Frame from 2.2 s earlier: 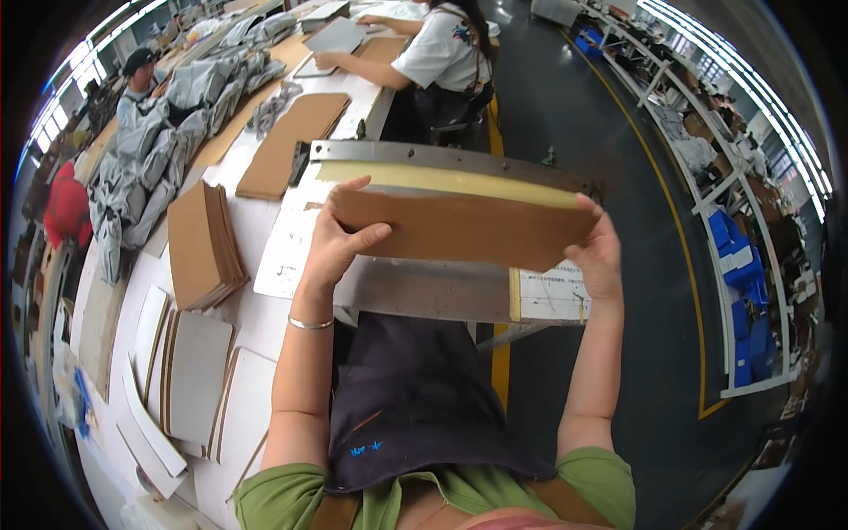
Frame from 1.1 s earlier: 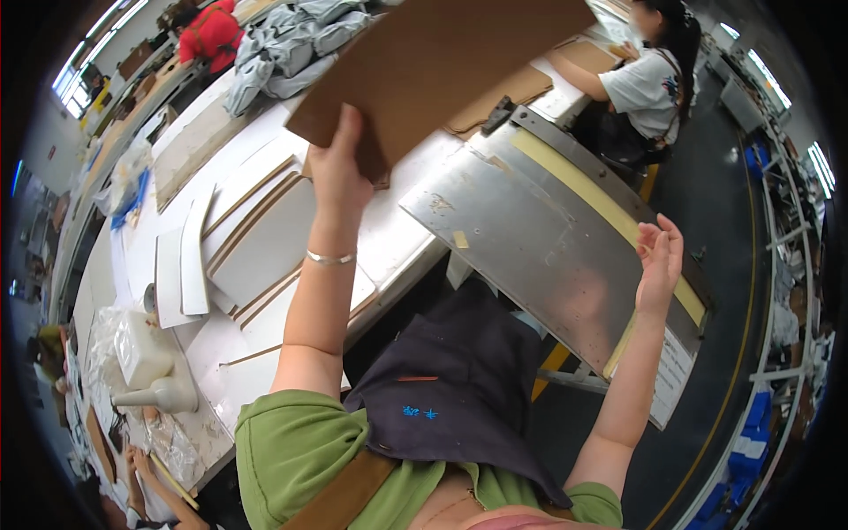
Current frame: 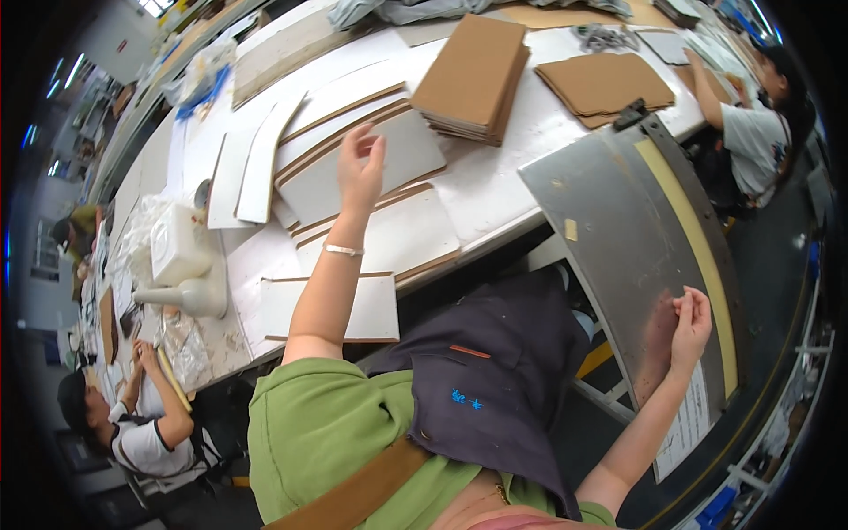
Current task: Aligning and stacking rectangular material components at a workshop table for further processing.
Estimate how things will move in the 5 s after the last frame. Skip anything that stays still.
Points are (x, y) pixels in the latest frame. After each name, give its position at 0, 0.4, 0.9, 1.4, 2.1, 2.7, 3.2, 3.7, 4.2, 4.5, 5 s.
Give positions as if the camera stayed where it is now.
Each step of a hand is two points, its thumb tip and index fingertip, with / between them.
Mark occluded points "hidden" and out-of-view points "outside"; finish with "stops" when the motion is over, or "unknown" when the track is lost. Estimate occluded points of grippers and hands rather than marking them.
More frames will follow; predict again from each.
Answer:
stack of white brown-edged panels: (395, 236) (395, 236) (395, 236) (358, 238) (335, 189) (635, 257) (599, 253) (603, 262) (616, 258) stops
curved white brown-backed panel: (265, 156) (265, 156) (265, 156) (265, 156) (265, 156) (265, 156) (260, 128) (236, 111) (253, 152) (253, 187) (253, 187)
left hand: (386, 139)/(377, 134) (329, 195)/(309, 167) (349, 292)/(334, 264) (344, 294)/(328, 268) (348, 294)/(330, 267) (283, 203)/(263, 172) (262, 150)/(253, 120) (214, 157)/(217, 139) (246, 183)/(243, 167) (340, 131)/(315, 98) (400, 153)/(383, 102)
right hand: (687, 295)/(684, 290) (619, 300)/(621, 290) (428, 221)/(455, 195) (431, 210)/(440, 205) (439, 174)/(444, 159) (694, 299)/(704, 289) (665, 307)/(692, 295) (669, 312)/(697, 299) (683, 310)/(707, 296) (682, 314)/(707, 300) (678, 321)/(703, 303)

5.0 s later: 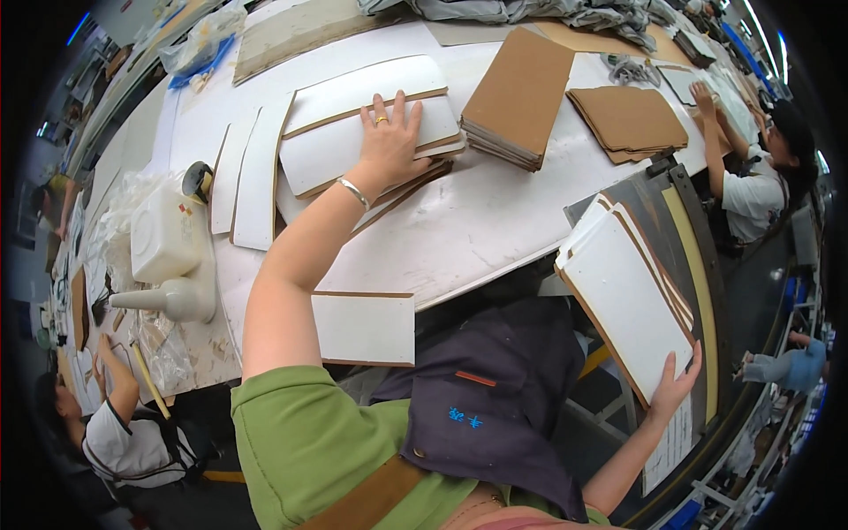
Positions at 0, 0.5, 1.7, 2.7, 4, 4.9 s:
stack of white brown-edged panels: (627, 298) (625, 301) (615, 297) (533, 250) (556, 220) (556, 220)
white panel with brown back: (364, 93) (364, 94) (349, 18) (648, 280) (708, 340) (703, 370)
left hand: (424, 160)/(415, 103) (439, 125)/(417, 75) (337, 35)/(334, 39) (570, 347)/(626, 323) (666, 338)/(686, 317) (659, 362)/(681, 367)
right hand: (673, 355)/(697, 341) (670, 357)/(687, 343) (664, 358)/(678, 343) (656, 315)/(669, 305) (684, 355)/(695, 344) (695, 359)/(699, 344)

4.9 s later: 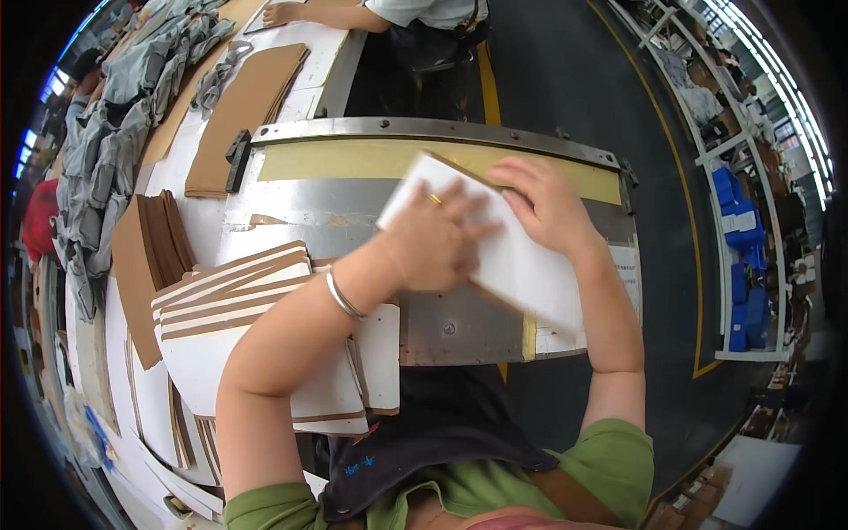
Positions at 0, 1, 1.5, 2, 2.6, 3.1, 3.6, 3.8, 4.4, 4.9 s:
white panel with brown back: (488, 241) (460, 204) (461, 201) (461, 207) (454, 193) (459, 185) (459, 185) (459, 185) (481, 222) (546, 313)
left hand: (466, 259)/(500, 224) (451, 246)/(411, 180) (446, 248)/(409, 181) (452, 259)/(411, 190) (446, 244)/(415, 185) (454, 223)/(436, 167) (449, 211)/(436, 158) (446, 213)/(438, 162) (307, 413)/(283, 344) (304, 402)/(299, 362)
right hand: (506, 194)/(492, 176) (525, 185)/(527, 180) (531, 190)/(538, 179) (535, 172)/(543, 174) (574, 130)/(581, 148) (502, 205)/(501, 169) (503, 193)/(498, 162) (496, 192)/(497, 160) (517, 210)/(510, 157) (573, 348)/(578, 317)

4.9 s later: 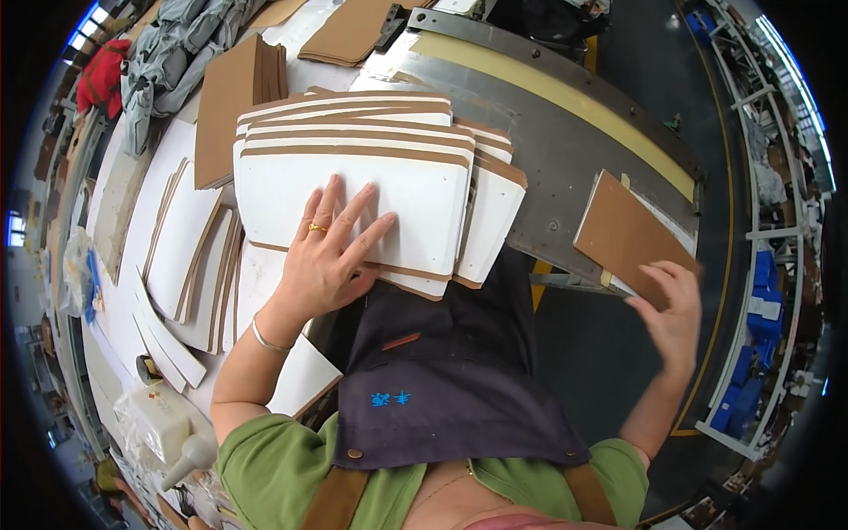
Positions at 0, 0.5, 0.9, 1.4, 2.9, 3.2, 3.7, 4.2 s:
white panel with brown back: (636, 242) (656, 255) stops
white panel with brown back: (352, 212) (347, 169) (92, 90) (580, 136) (619, 161) (624, 137) (582, 123) (579, 129)
left hand: (364, 270)/(391, 216) (374, 202)/(381, 173) (73, 139)/(66, 133) (592, 199)/(606, 166) (608, 198)/(642, 156) (618, 191)/(646, 147) (575, 158)/(594, 135) (570, 162)/(588, 136)
right hand: (635, 300)/(648, 270) (479, 220)/(475, 173) (511, 202)/(510, 161) (638, 220)/(638, 208) (631, 128)/(631, 122) (660, 167)/(667, 154) (606, 164)/(608, 135) (606, 158)/(609, 130)

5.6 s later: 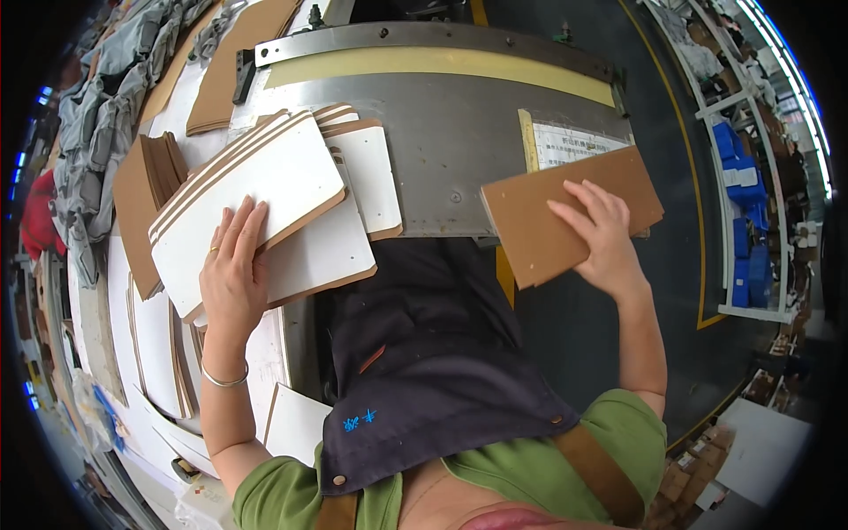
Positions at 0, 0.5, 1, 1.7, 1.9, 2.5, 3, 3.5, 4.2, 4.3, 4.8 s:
white panel with brown back: (249, 212) (247, 185) (203, 33) (453, 93) (449, 89) (465, 105) (510, 44) (460, 93) (467, 91) (463, 88) (458, 91)
left hand: (247, 254)/(260, 204) (201, 239)/(201, 211) (202, 68)/(203, 18) (466, 128)/(463, 81) (472, 126)/(468, 78) (480, 147)/(485, 98) (521, 123)/(523, 68) (468, 133)/(468, 91) (474, 126)/(479, 87) (470, 122)/(473, 83) (463, 123)/(470, 85)
right hand: (561, 249)/(552, 203) (320, 248)/(286, 191) (470, 129)/(472, 118) (497, 105)/(491, 77) (497, 96)/(486, 69) (491, 81)/(489, 64) (545, 26)/(540, 5) (513, 114)/(505, 94) (515, 101)/(506, 75) (509, 92)/(500, 68) (498, 95)/(496, 71)

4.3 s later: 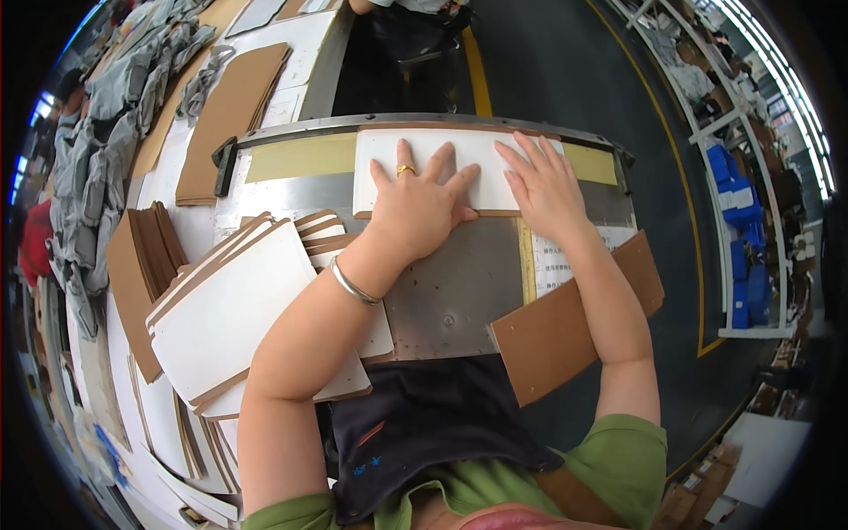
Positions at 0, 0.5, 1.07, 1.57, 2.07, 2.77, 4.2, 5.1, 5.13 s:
white panel with brown back: (460, 172) (455, 176) (471, 193) (565, 319) stops
white panel with brown back: (233, 307) (233, 307) (233, 307) (235, 308) (256, 109) (455, 178) (469, 208) (457, 176) (455, 173)
left hand: (468, 215)/(470, 169) (460, 217)/(468, 172) (290, 348)/(273, 297) (229, 334)/(222, 304) (234, 210)/(225, 159) (472, 227)/(455, 166) (478, 250)/(474, 186) (447, 224)/(461, 189) (444, 222)/(459, 189)
right hand: (509, 176)/(499, 148) (497, 179)/(495, 152) (497, 180)/(488, 137) (600, 352)/(602, 328) (595, 203)/(596, 185) (479, 190)/(472, 156) (484, 156)/(485, 138) (503, 201)/(499, 179) (502, 200)/(497, 174)

